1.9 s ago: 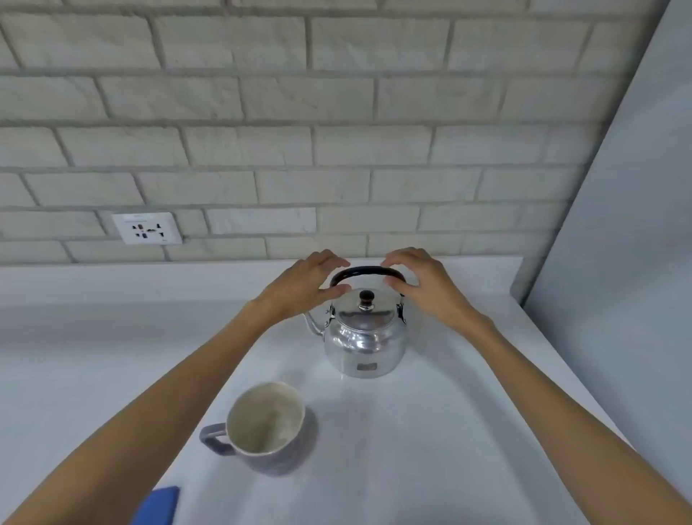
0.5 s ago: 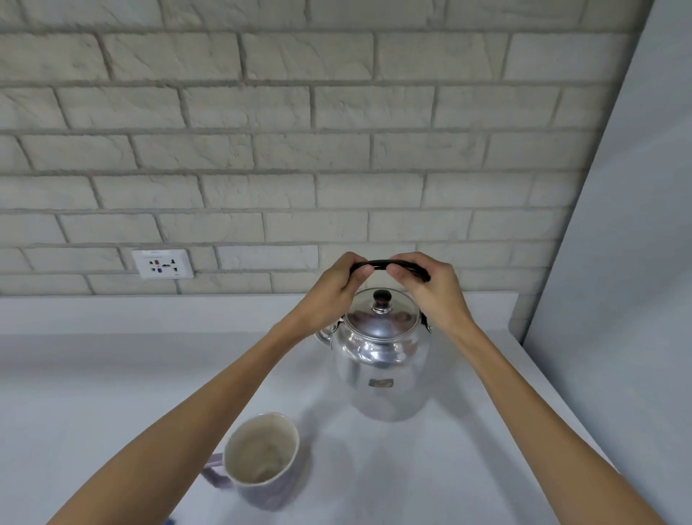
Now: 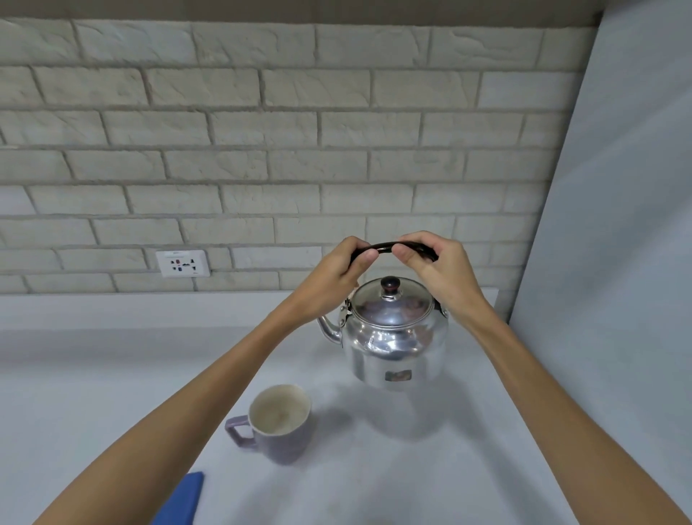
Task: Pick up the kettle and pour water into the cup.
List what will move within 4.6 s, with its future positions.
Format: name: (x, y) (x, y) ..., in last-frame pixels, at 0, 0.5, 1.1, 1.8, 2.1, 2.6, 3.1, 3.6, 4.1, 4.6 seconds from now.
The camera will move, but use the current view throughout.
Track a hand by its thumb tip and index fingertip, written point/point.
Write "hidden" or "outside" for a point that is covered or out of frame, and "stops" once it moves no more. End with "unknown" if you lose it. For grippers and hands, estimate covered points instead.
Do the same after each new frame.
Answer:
silver kettle with black handle: (394, 336) (393, 388) (386, 395) (391, 388) (394, 388) (398, 384) (399, 381) stops
left hand: (374, 248)/(375, 254) (314, 392)/(299, 335) (290, 442)/(285, 382) stops
right hand: (393, 245)/(391, 242) (379, 295)/(378, 288) (351, 314)/(349, 309) (345, 313)/(340, 308) (345, 313)/(340, 308) (346, 313)/(341, 309) (341, 311)/(339, 306) (339, 309)/(337, 305) (337, 308)/(332, 306) (335, 310)/(332, 308)

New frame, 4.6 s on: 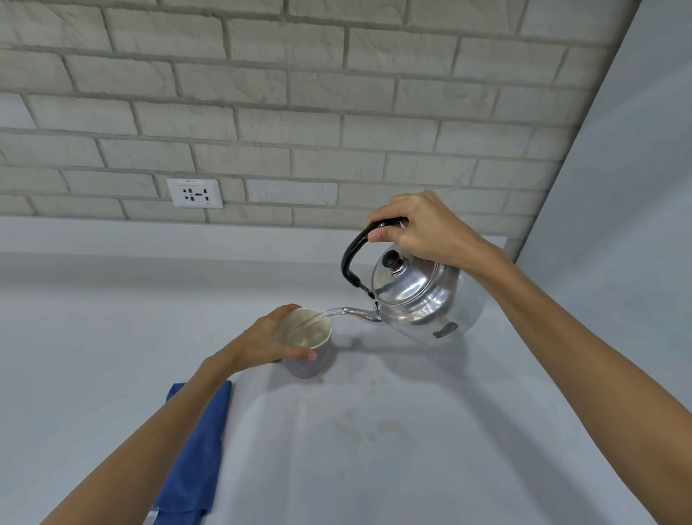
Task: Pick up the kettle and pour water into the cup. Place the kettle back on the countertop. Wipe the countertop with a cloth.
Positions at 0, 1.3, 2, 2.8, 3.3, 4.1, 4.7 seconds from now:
silver kettle with black handle: (425, 299) (389, 317) (375, 302) (372, 296) stops
folded blue cloth: (197, 459) (197, 459) (197, 459) (197, 459) (197, 459) (197, 459) (234, 445)
left hand: (318, 356)/(308, 309) (380, 244)/(381, 250) (369, 237)/(367, 253) (360, 220)/(359, 218) (316, 278)/(324, 283) (173, 479)/(134, 451) (221, 470)/(221, 471)
right hand: (368, 235)/(365, 233) (408, 243)/(401, 245) (388, 245)/(383, 243) (392, 221)/(398, 201) (361, 257)/(354, 262) (212, 409)/(220, 389) (253, 389)/(255, 392)

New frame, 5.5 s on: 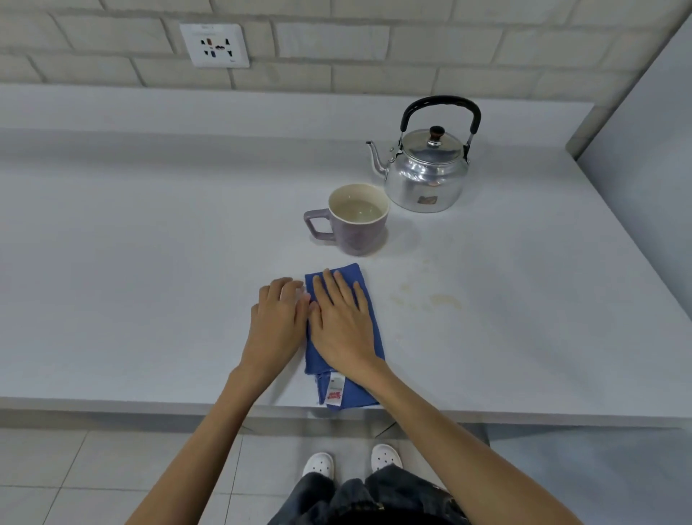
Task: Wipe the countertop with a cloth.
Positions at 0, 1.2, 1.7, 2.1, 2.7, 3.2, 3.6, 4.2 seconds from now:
folded blue cloth: (343, 336) (458, 353) (425, 297) (416, 353) (451, 288) (439, 373) (406, 332) (310, 327)
left hand: (302, 296)/(301, 287) (334, 311)/(317, 278) (334, 311)/(316, 277) (334, 310)/(316, 277) (334, 312)/(317, 279) (332, 313)/(316, 280) (330, 314)/(315, 281) (260, 324)/(271, 296)
right hand: (315, 303)/(318, 275) (436, 316)/(428, 287) (400, 265)/(392, 241) (390, 323)/(376, 292) (429, 257)/(427, 232) (409, 355)/(394, 319) (375, 298)/(374, 268) (274, 295)/(282, 264)

